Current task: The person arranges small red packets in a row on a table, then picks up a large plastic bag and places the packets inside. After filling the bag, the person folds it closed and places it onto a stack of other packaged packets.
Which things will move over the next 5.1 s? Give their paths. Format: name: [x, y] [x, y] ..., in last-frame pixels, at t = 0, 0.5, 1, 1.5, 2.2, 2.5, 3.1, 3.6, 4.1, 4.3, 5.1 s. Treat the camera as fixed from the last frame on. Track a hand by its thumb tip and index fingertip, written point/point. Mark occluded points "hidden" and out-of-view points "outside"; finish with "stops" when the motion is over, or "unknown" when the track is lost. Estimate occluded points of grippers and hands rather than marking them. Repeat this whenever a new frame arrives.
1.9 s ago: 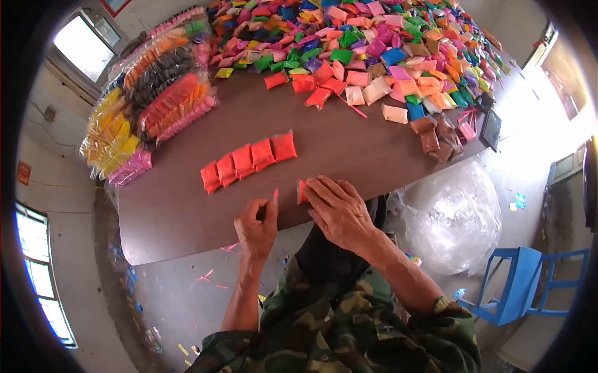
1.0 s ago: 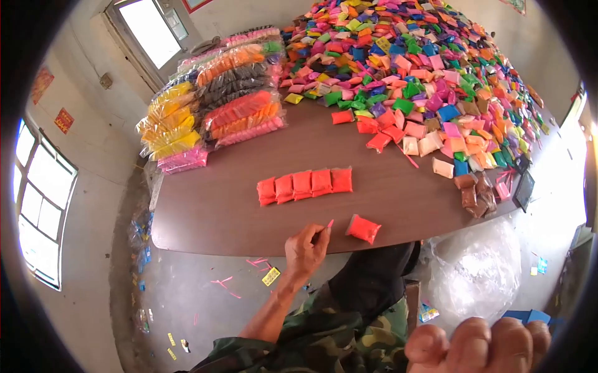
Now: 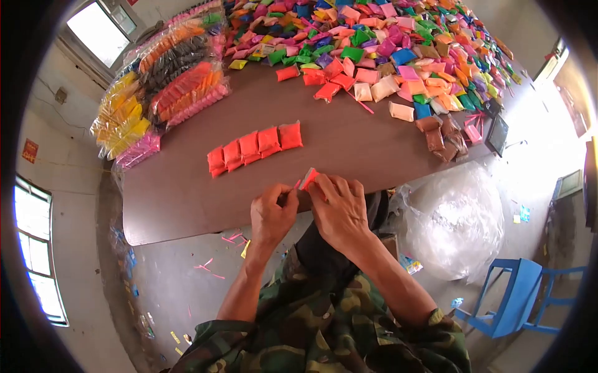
small pink stick tool: [297, 185] [293, 179] hidden hidden hidden [297, 186] [293, 187] [290, 187] [287, 189] [285, 189] [242, 181]
small red packet: [311, 180] [310, 180] [314, 176] [316, 183] [318, 186] [318, 187] [313, 188] [314, 188] [311, 188] [312, 188] [294, 133]
left hand: [293, 191]/[290, 193] [289, 181]/[283, 184] [306, 176]/[301, 179] [305, 185]/[299, 189] [303, 193]/[296, 197] [293, 191]/[288, 196] [301, 199]/[298, 201] [289, 194]/[284, 197] [302, 203]/[296, 206] [283, 196]/[279, 199] [239, 188]/[237, 191]
right hand: [319, 205]/[316, 190] [317, 202]/[315, 188] [319, 201]/[315, 188] [317, 204]/[317, 185] [321, 199]/[321, 189] [322, 206]/[323, 190] [328, 199]/[322, 190] [326, 194]/[323, 189] [325, 193]/[322, 187] [320, 197]/[322, 187] [302, 143]/[298, 131]

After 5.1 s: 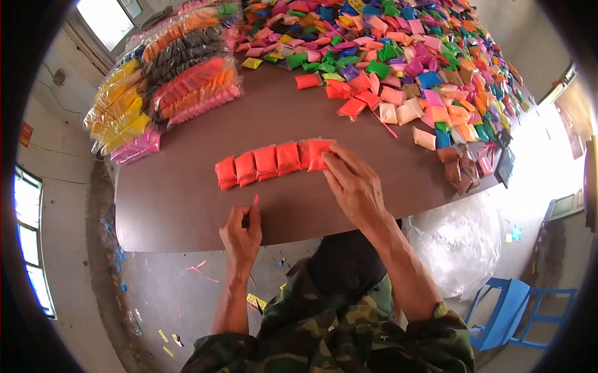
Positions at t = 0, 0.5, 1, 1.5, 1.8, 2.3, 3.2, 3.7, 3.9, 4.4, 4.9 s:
small red packet: [320, 155] [309, 152] stops
small red packet: [352, 108] [352, 108] [350, 108] [353, 170] [360, 192] stops
left hand: [253, 207]/[251, 210] [257, 206]/[253, 210] [257, 207]/[253, 211] [258, 208]/[253, 212] [258, 208]/[254, 211] [258, 209]/[254, 212] [349, 194]/[346, 192] stops
right hand: [331, 169]/[329, 157] [319, 165]/[314, 149] [359, 122]/[354, 107] [362, 166]/[357, 154] [369, 185]/[366, 175] [365, 207]/[364, 185] [366, 207]/[366, 188] stops

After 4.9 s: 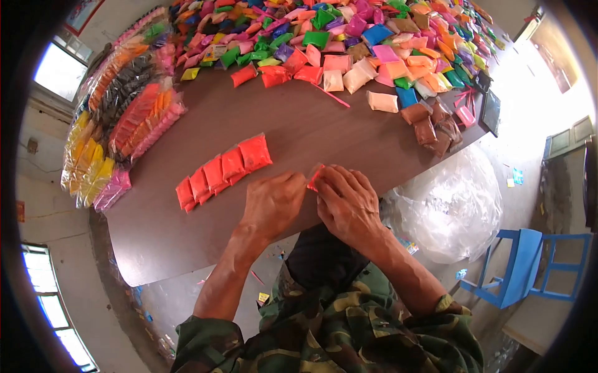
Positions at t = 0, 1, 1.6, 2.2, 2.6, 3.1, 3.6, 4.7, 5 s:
small pink stick tool: hidden [319, 165] [317, 155] [314, 169] [312, 179] hidden hidden [318, 179] [311, 165]
small red packet: [317, 178] [324, 178] [320, 178] [327, 179] [329, 180] [332, 180] [337, 183] [331, 180] [330, 180]
left hand: [302, 186]/[296, 190] [313, 171]/[306, 175] [312, 160]/[305, 165] [312, 191]/[307, 193] [310, 183]/[303, 189] [325, 184]/[313, 189] [336, 175]/[322, 177] [318, 181]/[307, 187] [307, 170]/[299, 176]
right hand: [325, 198]/[320, 180] [326, 200]/[321, 180] [326, 200]/[321, 183] [343, 213]/[339, 192] [340, 215]/[339, 192] [341, 214]/[340, 195] [342, 214]/[342, 194] [338, 214]/[338, 193] [334, 207]/[336, 185]

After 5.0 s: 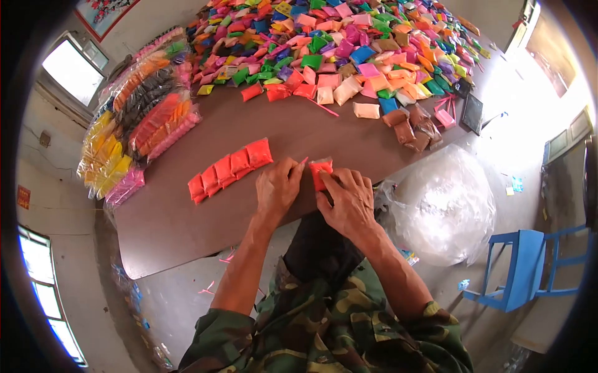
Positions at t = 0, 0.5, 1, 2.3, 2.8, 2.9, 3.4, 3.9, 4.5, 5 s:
small pink stick tool: [305, 161] [302, 171] [264, 196] [254, 196] [256, 197] [256, 197] [257, 198] [258, 197] [275, 198] hidden
small red packet: [320, 173] [321, 175] [319, 170] [277, 142] stops
small red packet: [278, 90] [278, 90] [278, 90] [278, 90] [278, 90] [278, 90] [278, 91] [315, 141] [307, 190] [312, 190]
left hand: [301, 165]/[294, 170] [296, 177]/[290, 180] [262, 200]/[259, 204] [253, 202]/[248, 203] [255, 202]/[250, 204] [255, 202]/[250, 204] [255, 202]/[251, 205] [255, 201]/[252, 203] [271, 204]/[267, 202] [306, 202]/[304, 200]
right hand: [323, 195]/[324, 174] [322, 198]/[324, 174] [304, 210]/[314, 168] [277, 155]/[269, 137] [279, 153]/[277, 139] [278, 154]/[276, 140] [277, 95]/[277, 81] [316, 141]/[312, 132] [315, 211]/[309, 195] [320, 213]/[314, 200]

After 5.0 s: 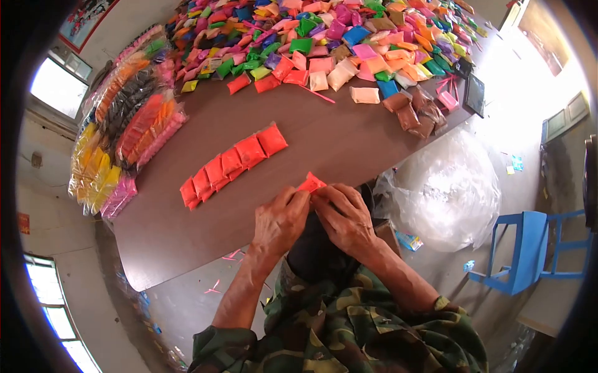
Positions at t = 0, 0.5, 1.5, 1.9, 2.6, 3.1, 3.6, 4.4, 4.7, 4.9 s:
left hand: [307, 201]/[305, 200] [302, 191]/[301, 191] [302, 191]/[306, 186] [304, 190]/[305, 185] [306, 193]/[308, 188] [306, 181]/[301, 182] [309, 187]/[301, 191] [309, 191]/[301, 194] [307, 185]/[300, 188] [304, 180]/[297, 184]

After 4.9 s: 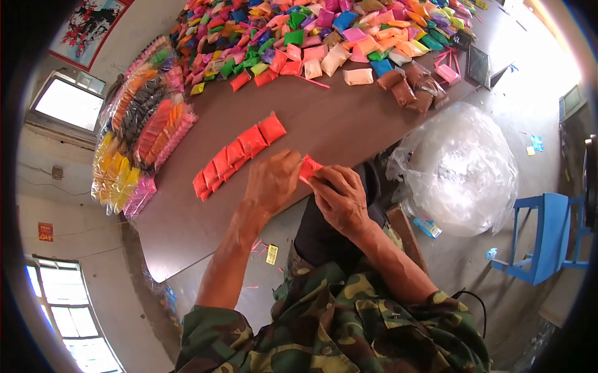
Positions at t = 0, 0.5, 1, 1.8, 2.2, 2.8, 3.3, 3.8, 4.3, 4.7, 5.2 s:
small pink stick tool: hidden hidden hidden hidden [286, 167] hidden hidden hidden hidden [307, 181] hidden
small red packet: [309, 170] [308, 170] [309, 173] [305, 172] [314, 173] [442, 153] [407, 166] [338, 174] [325, 177] [324, 179] [318, 174]
left hand: [299, 163]/[293, 167] [297, 157]/[292, 161] [296, 165]/[293, 166] [288, 173]/[283, 176] [281, 174]/[279, 177] [357, 180]/[349, 186] [373, 197]/[368, 198] [320, 179]/[316, 179] [304, 184]/[301, 185] [305, 190]/[301, 190] [307, 189]/[302, 191]
right hand: [319, 189]/[313, 180] [318, 191]/[313, 181] [314, 194]/[310, 185] [317, 193]/[308, 178] [324, 184]/[320, 168] [453, 164]/[450, 149] [423, 175]/[418, 164] [350, 179]/[348, 162] [331, 183]/[334, 170] [328, 188]/[332, 170] [328, 186]/[317, 172]

